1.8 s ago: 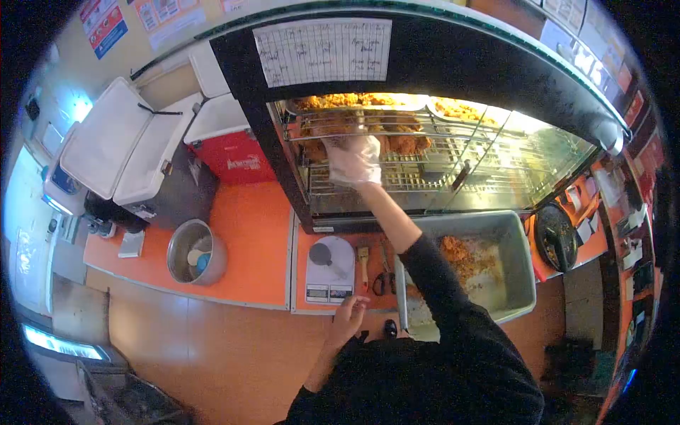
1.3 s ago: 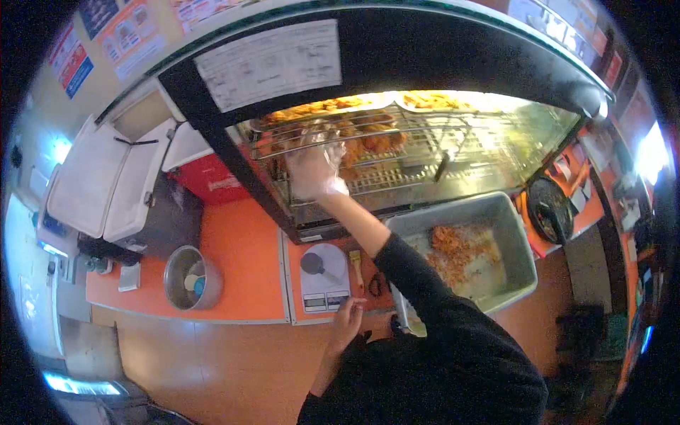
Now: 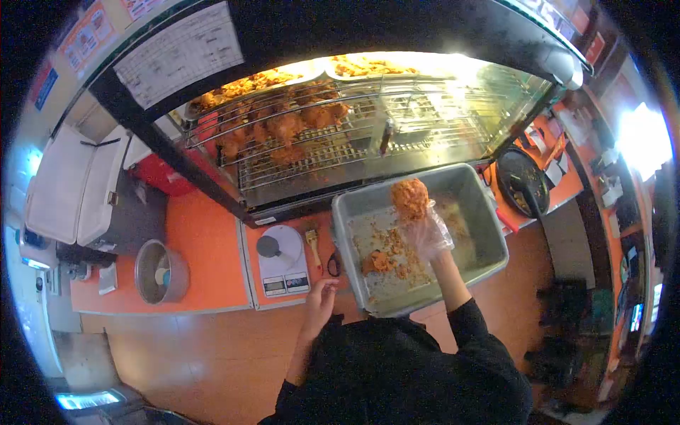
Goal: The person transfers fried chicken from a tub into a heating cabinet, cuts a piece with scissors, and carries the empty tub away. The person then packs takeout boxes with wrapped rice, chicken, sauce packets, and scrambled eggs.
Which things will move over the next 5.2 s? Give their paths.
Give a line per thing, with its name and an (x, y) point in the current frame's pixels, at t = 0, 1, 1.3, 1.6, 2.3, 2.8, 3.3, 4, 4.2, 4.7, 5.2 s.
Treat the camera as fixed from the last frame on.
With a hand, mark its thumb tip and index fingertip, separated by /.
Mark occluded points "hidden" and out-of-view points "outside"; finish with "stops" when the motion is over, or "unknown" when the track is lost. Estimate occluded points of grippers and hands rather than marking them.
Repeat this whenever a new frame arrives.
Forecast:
black-handled scissors: (334, 258) (334, 258) (334, 258) (334, 258) (334, 258) (334, 258) (334, 263) (335, 270) (331, 273) (304, 261) (385, 249)
small fried chicken piece: (376, 262) (376, 262) (376, 262) (376, 262) (376, 262) (374, 263) (424, 246) (429, 248) (428, 244) (434, 249) (434, 249)
large fried chicken piece: (410, 198) (282, 119) (267, 111) (285, 107) (284, 124) stops
left hand: (332, 288)/(334, 283) (313, 287)/(314, 283) (317, 287)/(318, 282) (316, 286)/(318, 282) (321, 288)/(322, 283) (333, 288)/(334, 282) (343, 277)/(338, 267) (334, 263)/(333, 267) (333, 276)/(326, 277) (313, 276)/(304, 275) (376, 281)/(371, 277)
right hand: (425, 207)/(410, 198) (280, 121)/(281, 106) (256, 118)/(266, 106) (269, 108)/(278, 101) (401, 223)/(403, 215) (384, 262)/(382, 253) (431, 252)/(437, 234) (443, 235)/(445, 235) (414, 249)/(415, 247) (332, 278)/(334, 250) (395, 272)/(403, 259)

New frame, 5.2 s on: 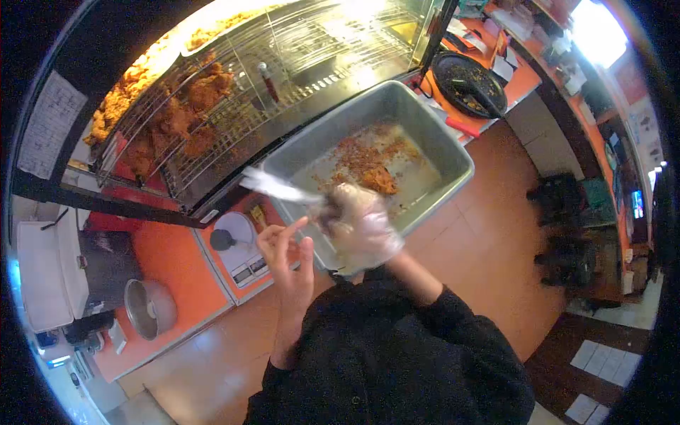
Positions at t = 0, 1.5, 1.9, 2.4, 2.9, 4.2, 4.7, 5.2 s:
black-handled scissors: (310, 200) (417, 152) (407, 168) (397, 170) stops
small fried chicken piece: (378, 180) (383, 160) (381, 161) stops
left hand: (308, 240)/(301, 237) (388, 178)/(360, 162) (387, 181)/(364, 163) (386, 177)/(360, 167) stops
right hand: (332, 221)/(336, 204) (426, 164)/(438, 165) (415, 180)/(428, 179) (404, 181)/(415, 179) (401, 184)/(410, 180) (411, 188)/(413, 187) (409, 183)/(413, 183) (405, 188)/(412, 183)

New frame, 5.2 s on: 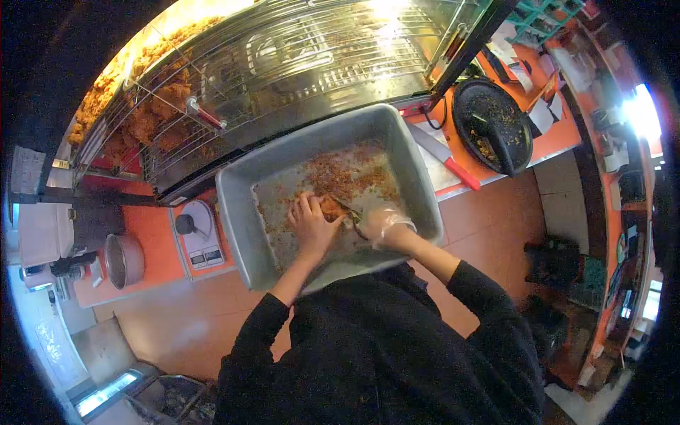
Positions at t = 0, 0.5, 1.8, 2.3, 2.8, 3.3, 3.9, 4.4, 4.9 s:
black-handled scissors: (353, 214) (351, 210) (367, 219) (366, 220) (373, 220) (368, 220) stops
left hand: (344, 218)/(317, 197) (341, 217)/(314, 196) (336, 210)/(304, 195) stops
right hand: (358, 233)/(371, 226) (355, 221)/(364, 214) (372, 239)/(390, 233) (373, 242)/(386, 232) (376, 235)/(397, 232) (369, 239)/(389, 233) (376, 235)/(383, 229) (376, 237)/(388, 234) (382, 232)/(391, 228)

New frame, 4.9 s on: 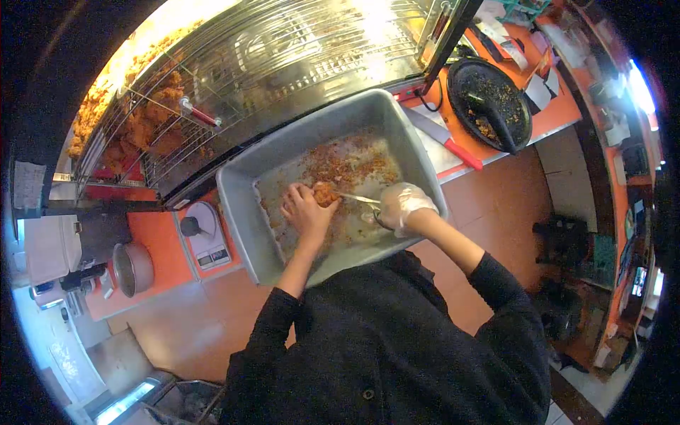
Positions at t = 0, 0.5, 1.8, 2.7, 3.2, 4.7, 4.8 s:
black-handled scissors: (371, 202) (379, 190) (197, 273) (233, 267) (242, 263) hidden hidden
small fried chicken piece: (324, 193) (326, 195) (315, 198) (141, 130) (157, 108) hidden hidden
left hand: (337, 201)/(304, 187) (337, 204)/(304, 188) (190, 256)/(198, 253) (236, 255)/(234, 252) (244, 251)/(245, 245) (237, 237)/(238, 235) (244, 234)/(239, 235)
right hand: (385, 217)/(394, 213) (383, 208)/(397, 203) (321, 200)/(304, 184) (133, 146)/(145, 132) (141, 108)/(150, 80) (360, 164)/(366, 158) (365, 165)/(373, 159)

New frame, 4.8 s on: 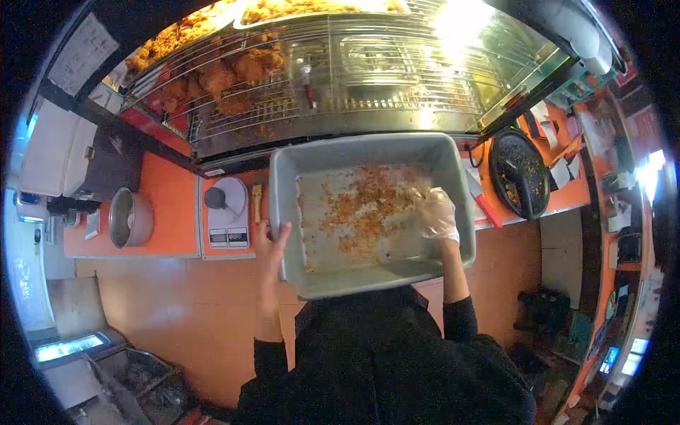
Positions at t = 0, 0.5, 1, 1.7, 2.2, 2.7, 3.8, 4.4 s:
gray plastic tub: (372, 215) (391, 228) (390, 251) (302, 408) (268, 414) (211, 422) (101, 324) (106, 264)
left hand: (288, 223)/(278, 223) (316, 272)/(292, 249) (326, 319)/(305, 309) outside outside outside (115, 352)/(117, 350) (115, 311)/(116, 308)
right hand: (417, 195)/(424, 193) (442, 180)/(444, 178) (468, 190)/(474, 192) (271, 375)/(276, 353) (236, 335)/(242, 325) (167, 335)/(171, 329) (256, 359)/(258, 353) (222, 296)/(224, 294)

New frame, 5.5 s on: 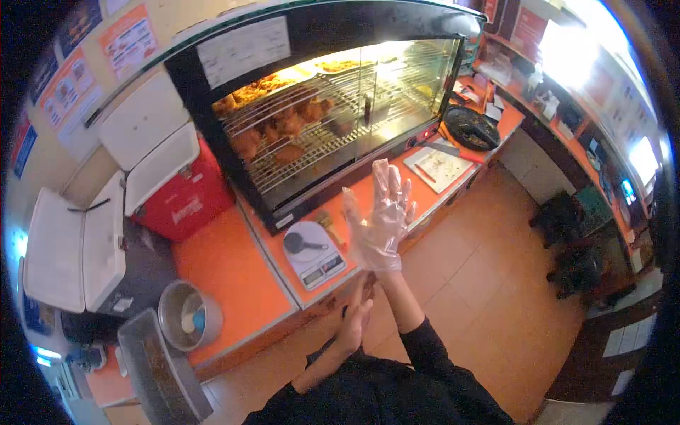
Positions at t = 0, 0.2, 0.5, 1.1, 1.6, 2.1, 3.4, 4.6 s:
gray plastic tub: (159, 372) (159, 372) (159, 372) (159, 372) (159, 372) (159, 372) outside hidden
left hand: (375, 302)/(370, 271) (360, 251)/(365, 225) (329, 209)/(352, 197) (312, 253)/(324, 254) (407, 379)/(417, 375) (382, 415)/(394, 404) outside unknown
right hand: (349, 198)/(381, 170) (345, 175)/(372, 145) (342, 155)/(364, 128) (343, 124)/(322, 138) (322, 174)/(313, 187) (245, 332)/(238, 339) (92, 389)/(94, 389) unknown

